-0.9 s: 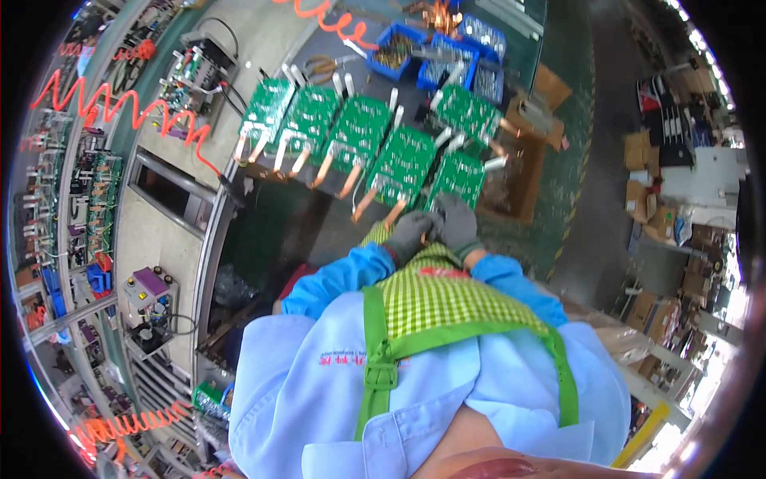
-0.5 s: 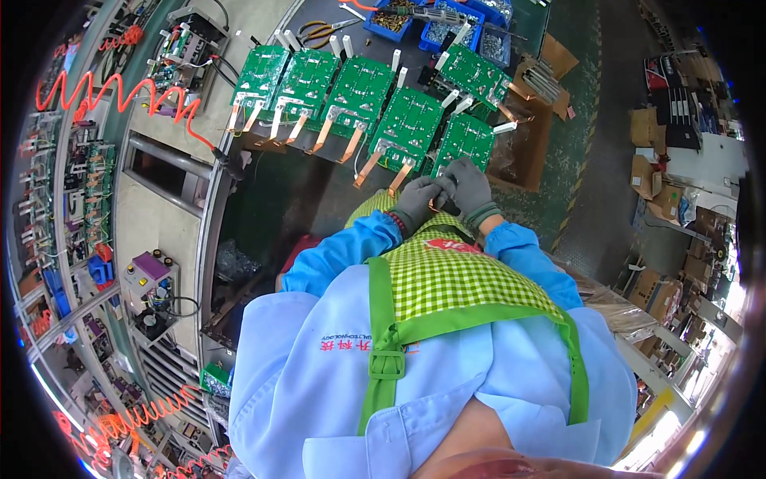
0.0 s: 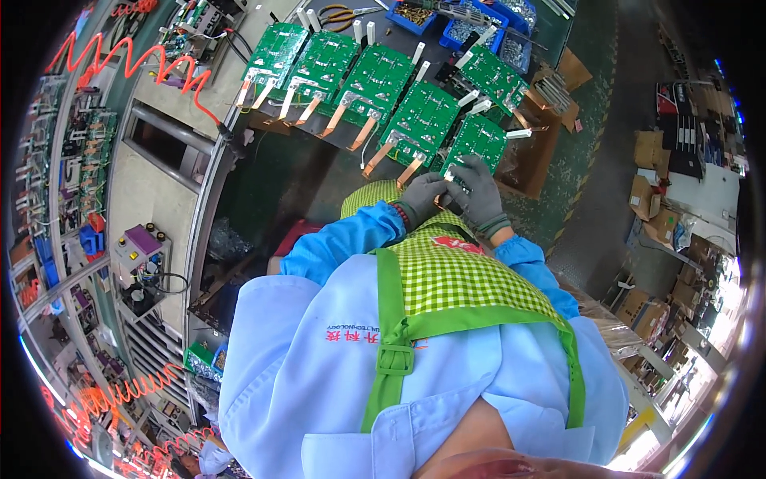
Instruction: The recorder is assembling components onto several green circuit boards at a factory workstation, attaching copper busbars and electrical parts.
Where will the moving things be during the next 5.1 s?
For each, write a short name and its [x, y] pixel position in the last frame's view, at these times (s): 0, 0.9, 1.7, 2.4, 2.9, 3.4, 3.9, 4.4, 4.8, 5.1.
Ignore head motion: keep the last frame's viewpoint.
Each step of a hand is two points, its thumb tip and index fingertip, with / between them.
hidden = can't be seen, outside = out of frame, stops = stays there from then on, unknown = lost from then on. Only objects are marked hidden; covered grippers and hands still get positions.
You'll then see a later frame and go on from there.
flat copper busbar strip: hidden hidden outside [518, 232] [457, 265] [495, 216] [483, 209] [479, 203] [470, 187] hidden
left hand: [446, 198]/[449, 191] [404, 205]/[406, 200] [414, 204]/[416, 205] [465, 226]/[467, 228] [462, 193]/[466, 196] [459, 187]/[467, 193] [463, 186]/[467, 187] [462, 189]/[469, 189] [470, 191]/[473, 193] [477, 203]/[474, 200]
right hand: [452, 185]/[458, 174] outside outside [533, 214]/[527, 213] [455, 284]/[446, 275] [493, 242]/[493, 237] [483, 221]/[491, 211] [482, 219]/[483, 215] [467, 217]/[469, 214] [469, 218]/[471, 205]

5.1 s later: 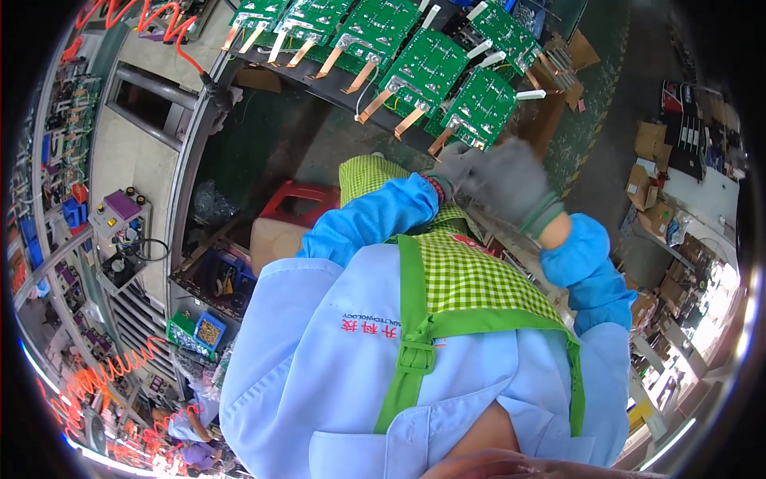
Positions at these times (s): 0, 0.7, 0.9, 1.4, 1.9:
left hand: [484, 165]/[481, 162] [473, 163]/[472, 175] stops
right hand: [477, 178]/[480, 164] [529, 33]/[519, 25] [524, 30]/[518, 24] [510, 8]/[506, 5] [490, 10]/[491, 11]

